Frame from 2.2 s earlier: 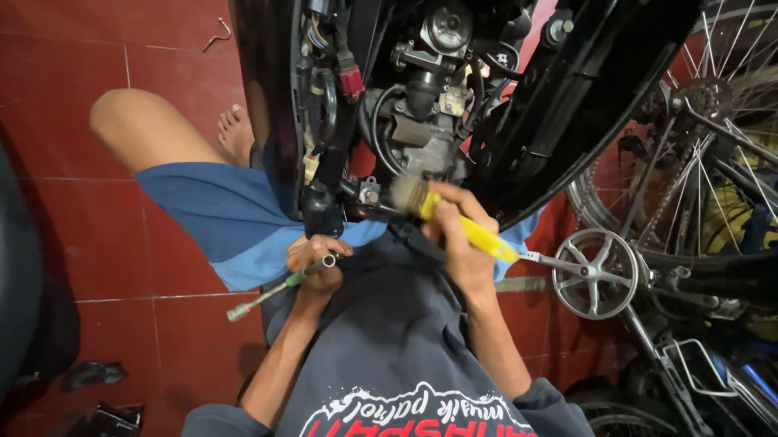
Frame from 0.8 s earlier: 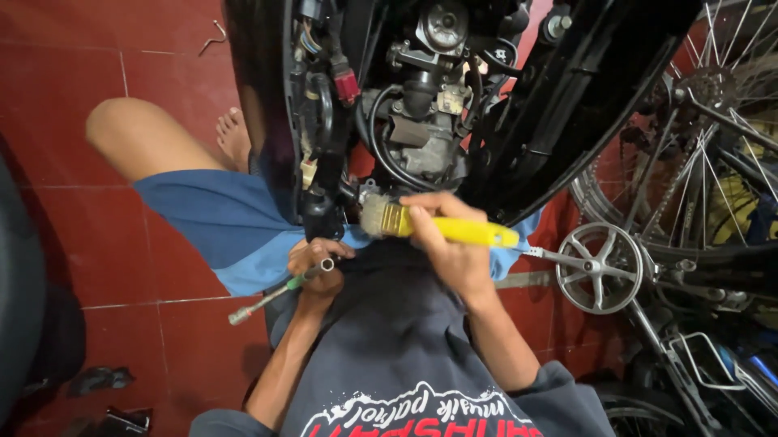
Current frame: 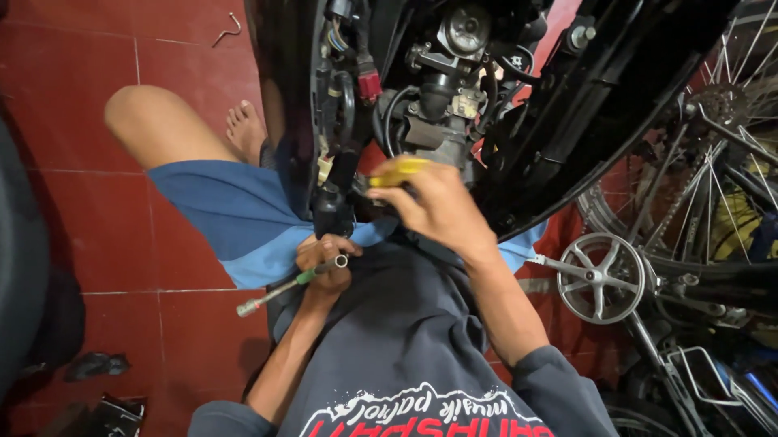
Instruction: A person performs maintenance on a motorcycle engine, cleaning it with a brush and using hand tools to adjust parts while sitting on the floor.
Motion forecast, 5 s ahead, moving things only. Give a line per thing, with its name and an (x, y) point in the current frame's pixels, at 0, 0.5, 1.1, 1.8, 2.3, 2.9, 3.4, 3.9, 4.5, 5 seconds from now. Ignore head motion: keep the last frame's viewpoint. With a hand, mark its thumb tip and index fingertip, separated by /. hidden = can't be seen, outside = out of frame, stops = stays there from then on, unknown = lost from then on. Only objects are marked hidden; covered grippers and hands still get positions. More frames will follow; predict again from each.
yellow-handled paintbrush: (391, 175) (362, 202) (476, 212) (433, 219) (477, 238) (469, 143) (475, 146) (488, 153) (493, 167) (493, 167)
Y-shaped socket wrench with green center: (305, 277) (304, 276) (301, 278) (301, 280) (296, 299) (334, 237) (354, 201) (381, 202) (396, 212) (363, 214)
left hand: (326, 238)/(354, 252) (324, 239)/(352, 253) (321, 238)/(352, 254) (322, 239)/(352, 255) (332, 264)/(357, 288) (338, 255)/(370, 233) (375, 212)/(392, 181) (401, 218)/(412, 174) (421, 226)/(421, 201) (393, 208)/(403, 201)
right hand: (373, 191)/(378, 184) (353, 213)/(358, 204) (425, 214)/(450, 208) (396, 208)/(409, 213) (457, 248)/(455, 227) (443, 178)/(463, 144) (432, 185)/(455, 149) (453, 184)/(466, 156) (426, 210)/(421, 180) (381, 214)/(387, 189)

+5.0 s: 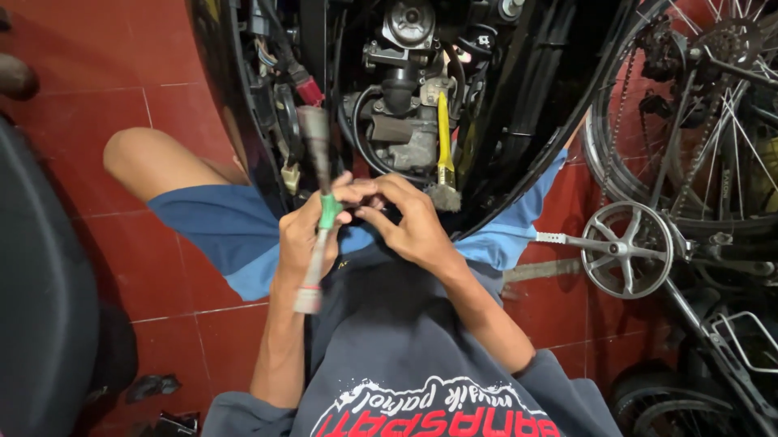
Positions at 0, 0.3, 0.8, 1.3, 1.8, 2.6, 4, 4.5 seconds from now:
Y-shaped socket wrench with green center: (328, 211) (343, 214) (353, 204) (346, 216) (320, 214) (303, 200) (403, 201) (360, 221)
left hand: (355, 202)/(367, 194) (365, 209)/(362, 193) (350, 202)/(361, 190) (362, 201)/(370, 202) (339, 199)/(351, 193) (325, 202)/(321, 208) (359, 237)/(375, 195) (380, 216)/(379, 194)
right hand: (358, 210)/(359, 185) (357, 201)/(368, 205) (358, 206)/(359, 198) (366, 206)/(360, 201) (364, 199)/(357, 192) (355, 205)/(352, 189) (365, 197)/(361, 190) (359, 206)/(357, 198)

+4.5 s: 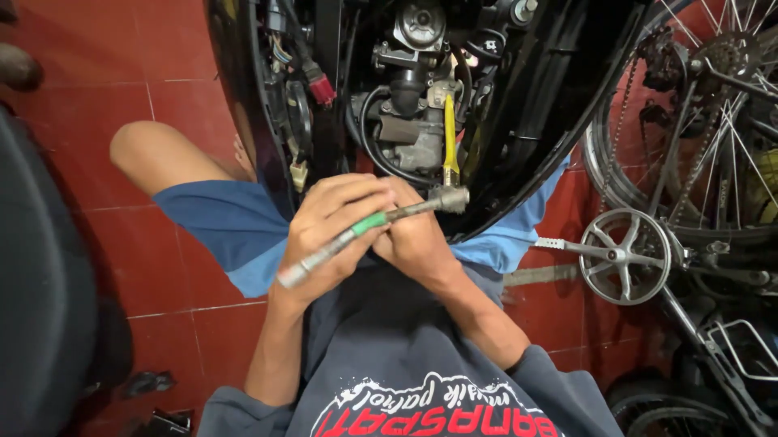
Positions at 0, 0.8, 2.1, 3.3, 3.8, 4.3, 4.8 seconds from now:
Y-shaped socket wrench with green center: (368, 223) (366, 206) (380, 194) (372, 156) (368, 207) (370, 208) (375, 212)
left hand: (389, 219)/(389, 197) (388, 218)/(376, 191) (371, 208)/(372, 198) (362, 204)/(336, 181) (372, 210)/(352, 190) (367, 206)/(360, 191) (365, 207)/(357, 199)
right hand: (366, 209)/(365, 200) (396, 190)/(385, 171) (362, 211)/(348, 191) (368, 186)/(353, 174) (359, 216)/(360, 208) (362, 214)/(347, 204) (357, 215)/(348, 211)

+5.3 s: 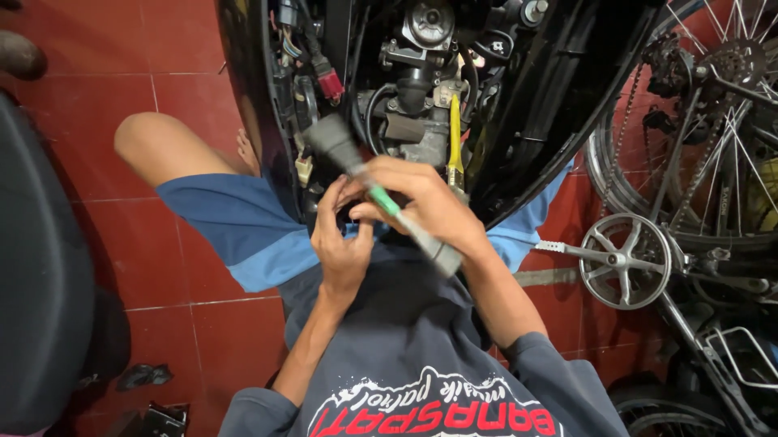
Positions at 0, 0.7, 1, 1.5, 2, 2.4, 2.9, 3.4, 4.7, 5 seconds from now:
Y-shaped socket wrench with green center: (384, 200) (374, 214) (376, 214) (383, 210) (373, 214) (364, 211) (367, 212) (359, 211) (398, 214) (380, 211)
left hand: (365, 202)/(342, 179) (372, 205)/(347, 180) (367, 200)/(350, 183) (367, 201)/(349, 181) (366, 201)/(347, 184) (372, 203)/(351, 182) (370, 200)/(349, 182) (356, 200)/(353, 183) (364, 201)/(362, 192) (360, 203)/(358, 197)
right hand: (350, 213)/(357, 202) (360, 215)/(354, 199) (372, 205)/(360, 199) (372, 204)/(362, 203) (357, 209)/(352, 185) (360, 202)/(364, 201) (360, 206)/(357, 202) (345, 212)/(360, 194) (358, 207)/(369, 198) (365, 210)/(364, 205)

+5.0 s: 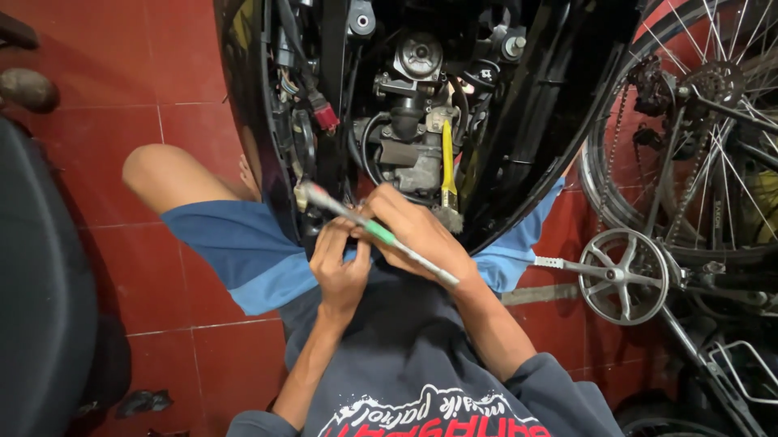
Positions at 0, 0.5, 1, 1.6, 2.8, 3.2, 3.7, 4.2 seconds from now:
Y-shaped socket wrench with green center: (379, 232) (373, 237) (372, 235) (370, 238) (369, 226) (381, 230) (365, 233) (349, 242)
left hand: (360, 225)/(358, 219) (364, 225)/(362, 209) (372, 225)/(362, 212) (368, 229)/(359, 211) (371, 224)/(362, 210) (371, 222)/(362, 211) (386, 234)/(362, 210) (374, 239)/(354, 211)
right hand: (365, 232)/(364, 227) (362, 230)/(372, 239) (364, 231)/(367, 235) (360, 236)/(356, 229) (349, 228)/(365, 223) (369, 227)/(358, 222) (358, 252)/(362, 207) (359, 223)/(341, 201)

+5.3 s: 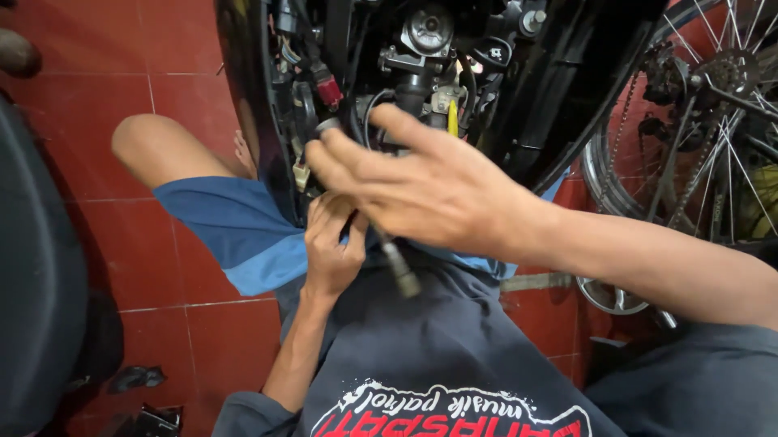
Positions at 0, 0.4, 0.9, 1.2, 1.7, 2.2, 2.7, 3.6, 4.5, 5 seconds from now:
Y-shaped socket wrench with green center: (368, 216) (355, 200) (352, 220) (356, 221) (366, 224) (358, 223) (357, 229) (398, 206) (575, 246) (546, 258)
right hand: (387, 177)/(343, 160) (362, 205)/(345, 180) (356, 190)/(313, 178) (380, 188)/(381, 168) (369, 190)/(362, 187) (358, 204)/(345, 191) (361, 208)/(344, 198) (422, 216)/(422, 199) (592, 249)/(569, 237) (560, 257)/(537, 249)

